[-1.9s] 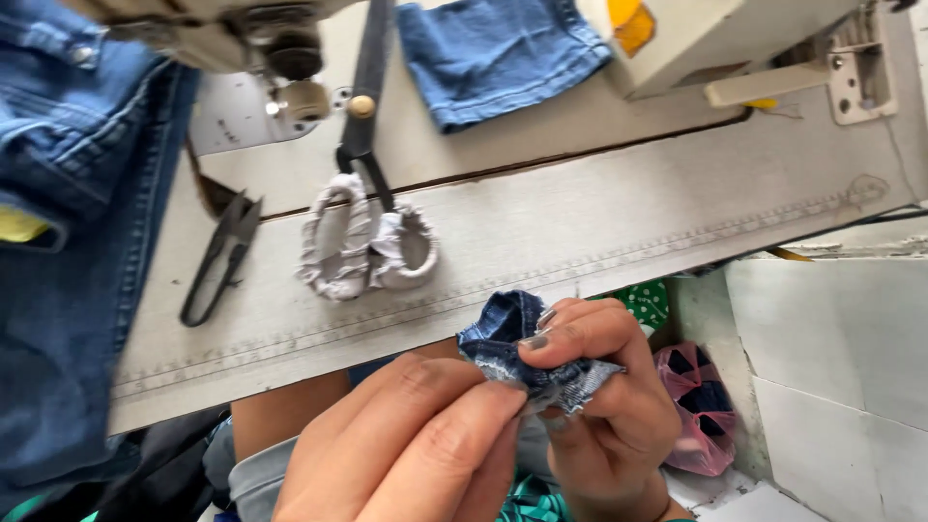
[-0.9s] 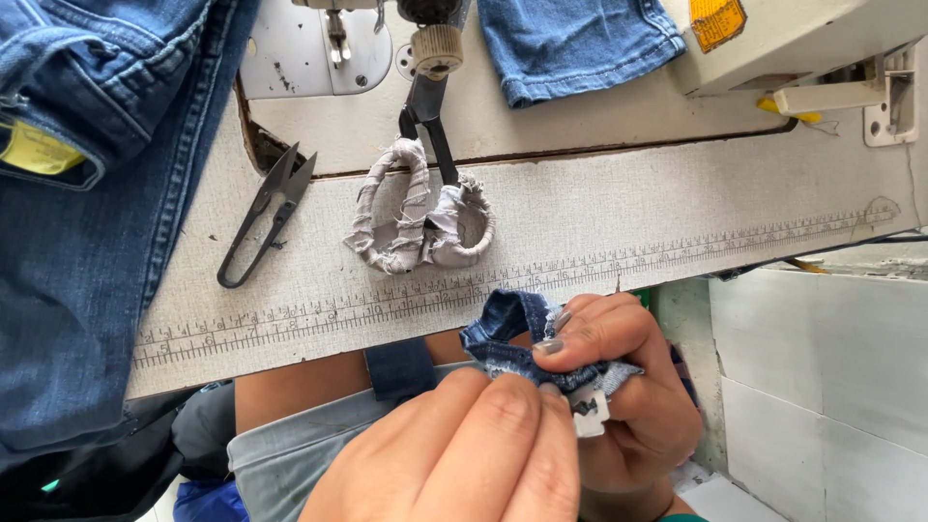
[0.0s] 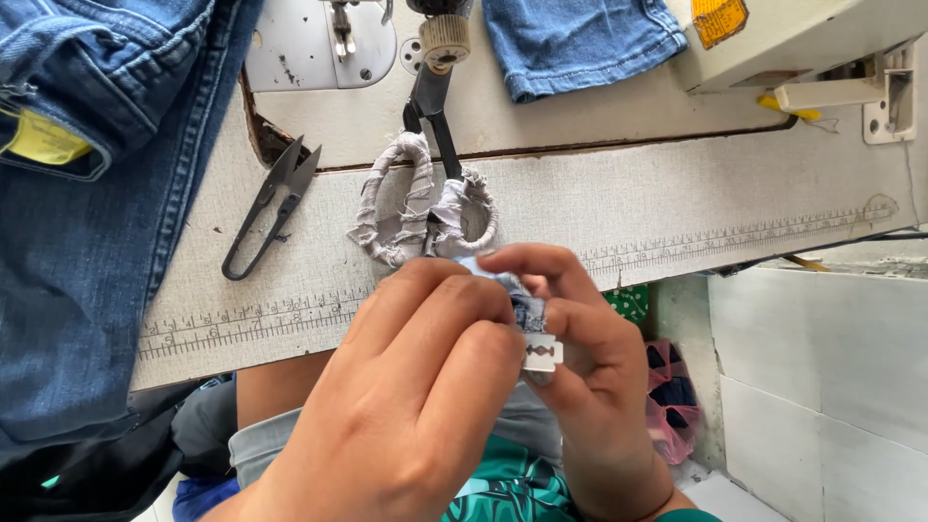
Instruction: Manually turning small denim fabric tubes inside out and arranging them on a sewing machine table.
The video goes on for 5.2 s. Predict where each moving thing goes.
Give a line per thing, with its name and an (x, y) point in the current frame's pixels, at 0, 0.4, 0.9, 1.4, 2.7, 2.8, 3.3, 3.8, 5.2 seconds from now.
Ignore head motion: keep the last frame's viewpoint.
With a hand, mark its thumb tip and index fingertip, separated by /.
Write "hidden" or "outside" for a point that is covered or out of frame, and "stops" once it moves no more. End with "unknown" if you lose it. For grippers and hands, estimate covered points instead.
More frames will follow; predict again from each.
narrow frayed denim hem loop: (510, 294) (531, 322) (526, 315) (521, 322) (498, 331) (496, 330) (515, 319) (533, 306) (565, 320)
razor blade: (536, 352) (526, 348) (537, 362) (529, 378) (527, 376) (533, 375) (498, 377) (525, 325) (555, 349)
left hand: (497, 343)/(497, 372) (505, 339)/(492, 354) (518, 352)/(521, 342) (520, 364)/(512, 365) (487, 374)/(484, 356) (495, 374)/(489, 352) (482, 355)/(490, 347) (481, 319)/(494, 330) (503, 360)/(521, 340)
right hand: (523, 347)/(502, 360) (543, 370)/(517, 378) (566, 365)/(547, 377) (561, 375)/(537, 382) (542, 383)/(534, 396) (542, 384)/(533, 394) (532, 368)/(503, 365) (533, 355)/(527, 362) (564, 358)/(557, 378)

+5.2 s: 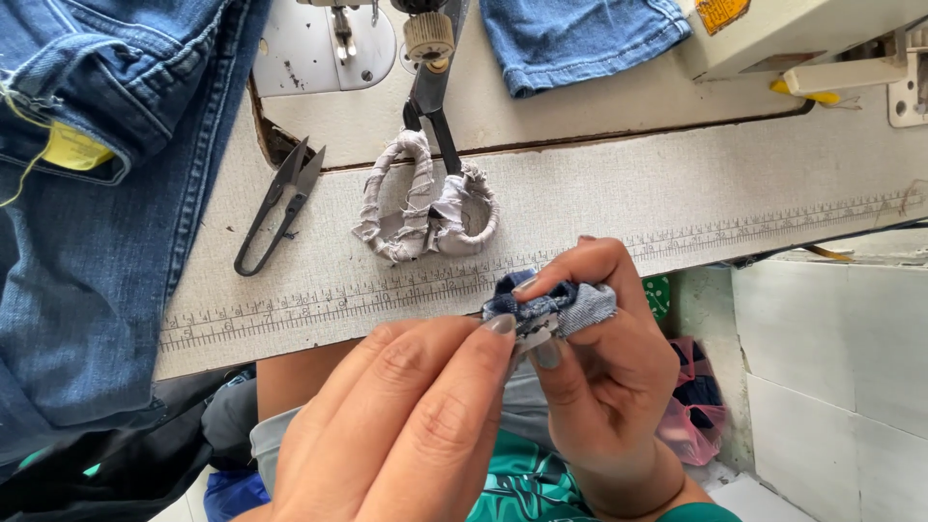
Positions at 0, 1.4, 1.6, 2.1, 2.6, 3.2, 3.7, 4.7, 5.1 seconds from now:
narrow frayed denim hem loop: (548, 307) (523, 310) (536, 317) (550, 322) (566, 324) (560, 312) (564, 314) (562, 294) (565, 275)
razor blade: (534, 334) (529, 336) (530, 346) (514, 287) (531, 292) (578, 351) (579, 353) (583, 319) (554, 311)
left hand: (482, 345)/(500, 326) (506, 349)/(498, 332) (508, 360)/(502, 339) (483, 344)/(525, 308) (545, 348)/(524, 340) (520, 370)/(553, 308) (527, 355)/(536, 333) (548, 320)/(537, 323) (533, 318)/(536, 301)
right hand: (549, 345)/(547, 366) (525, 346)/(520, 350) (529, 338)/(521, 332) (555, 363)/(564, 381) (576, 373)/(549, 376) (585, 361)/(551, 349) (587, 362)/(557, 357) (576, 321)/(546, 333) (582, 325)/(561, 350)

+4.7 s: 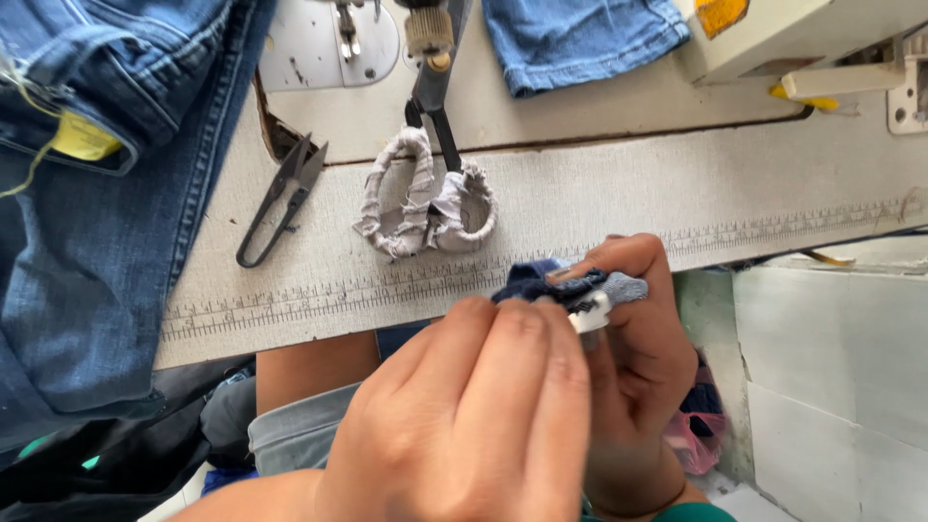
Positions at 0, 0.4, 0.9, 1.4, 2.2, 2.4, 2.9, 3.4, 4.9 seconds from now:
narrow frayed denim hem loop: (566, 287) (569, 266) (560, 302) (567, 301) (572, 301) (578, 302) (568, 283) (560, 254) (572, 286)
razor blade: (586, 310) (555, 298) (552, 265) (582, 355) (578, 331) (588, 330) (522, 237) (523, 208) (564, 315)
left hand: (551, 310)/(539, 315) (538, 304)/(540, 290) (514, 277)/(521, 285) (546, 339)/(537, 335) (534, 321)/(539, 326) (535, 318)/(541, 329) (518, 312)/(535, 283) (554, 266)/(538, 261) (598, 346)/(592, 361)
right hand: (579, 314)/(548, 327) (585, 317)/(563, 344) (549, 343)/(550, 356) (584, 353)/(559, 353) (563, 341)/(563, 369) (562, 345)/(564, 363) (567, 337)/(564, 363) (563, 315)/(536, 285) (588, 317)/(576, 345)

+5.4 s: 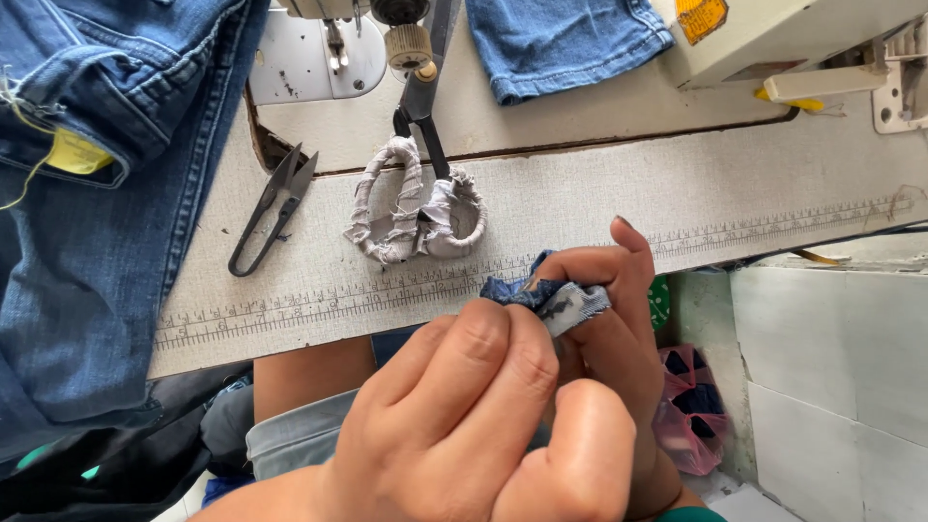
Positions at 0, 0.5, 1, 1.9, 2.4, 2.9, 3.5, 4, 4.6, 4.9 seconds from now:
narrow frayed denim hem loop: (539, 293) (551, 291) (613, 299) (822, 366) (508, 337) (381, 325) (369, 331) (351, 327) (349, 303) (375, 311)
razor blade: (563, 307) (571, 271) (578, 244) (865, 151) stops
left hand: (545, 361)/(531, 443) (488, 363)/(521, 307) (596, 257)/(589, 287) outside/(894, 293) (496, 367)/(469, 328) (402, 365)/(380, 317) (339, 365)/(288, 300) (273, 369)/(206, 311) (212, 262)/(216, 246) (389, 345)/(399, 332)
right hand: (582, 323)/(560, 362) (563, 336)/(539, 333) (636, 342)/(700, 318) (798, 330)/(801, 310) (599, 358)/(584, 345) (452, 340)/(443, 322) (448, 323)/(448, 302) (568, 253)/(556, 258) (429, 328)/(410, 320) (436, 321)/(409, 307)

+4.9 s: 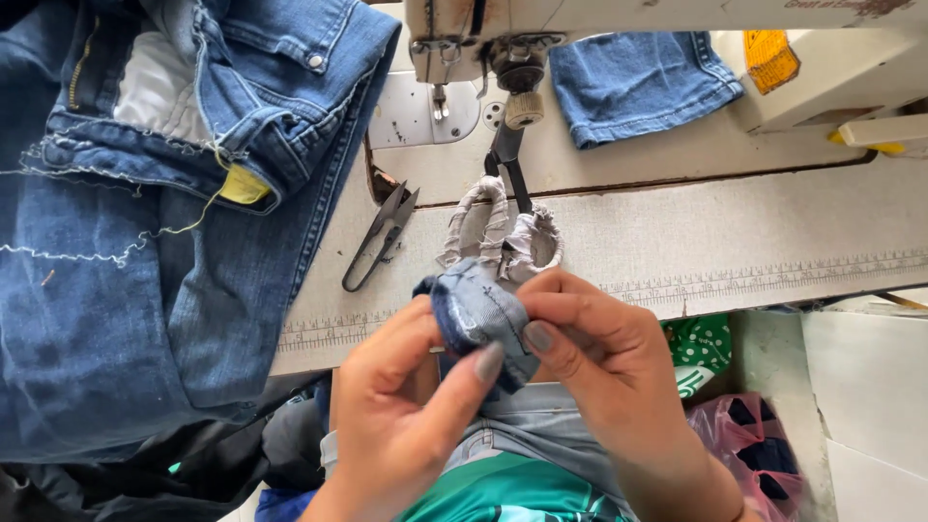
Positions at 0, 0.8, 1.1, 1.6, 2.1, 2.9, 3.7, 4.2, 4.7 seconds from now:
narrow frayed denim hem loop: (478, 319) (492, 293) (497, 303) (450, 294) (471, 302) (415, 323) (94, 194) (456, 354) (529, 338)
left hand: (496, 348)/(501, 339) (519, 333)/(512, 325) (539, 343)/(526, 346) (455, 329)/(442, 363) (491, 335)/(478, 338) (421, 376)/(409, 366) (12, 227)/(21, 250) (385, 370)/(385, 334) (494, 355)/(478, 353)
right hand: (530, 332)/(503, 318) (576, 309)/(565, 299) (589, 309)/(584, 297) (690, 234)/(674, 240) (553, 305)/(554, 297) (755, 193)/(749, 187) unknown

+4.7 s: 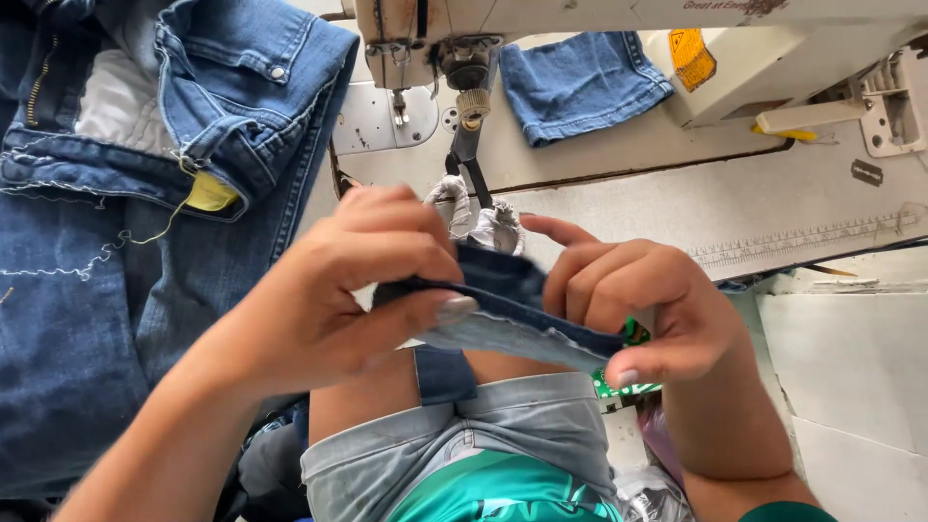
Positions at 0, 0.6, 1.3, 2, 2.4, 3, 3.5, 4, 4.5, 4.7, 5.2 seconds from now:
narrow frayed denim hem loop: (500, 312) (647, 208) (689, 205) stops
large scissors with cloth-wrapped handles: (465, 178) (465, 178) (482, 123) (456, 119) stops
wide blue denim leg offcut: (583, 86) (583, 86) (583, 86) (557, 56) (558, 335) (407, 330) (447, 280) (449, 274) (425, 251) (429, 261) (432, 258)
loose orange thread: hidden hidden hidden hidden hidden hidden (469, 333) (473, 320) (465, 310) (286, 276) (80, 256)
left hand: (465, 308)/(452, 313) (523, 246)/(556, 190) (520, 201)/(526, 159) (512, 230)/(530, 205) (580, 329)/(569, 269) (375, 271)/(353, 255) (462, 191)/(447, 178) (465, 184)/(458, 155) (463, 316)/(451, 319) (246, 283)/(239, 279) (429, 344)/(411, 341)
right hand: (608, 373)/(622, 347) (713, 212)/(690, 192) (583, 158)/(580, 123) (564, 73)/(566, 59) (598, 311)/(567, 303) (479, 373)/(484, 322) (494, 347)/(503, 329) (498, 333)/(504, 330) (492, 333)/(500, 332) (493, 331)/(501, 333) (499, 330)/(501, 327)

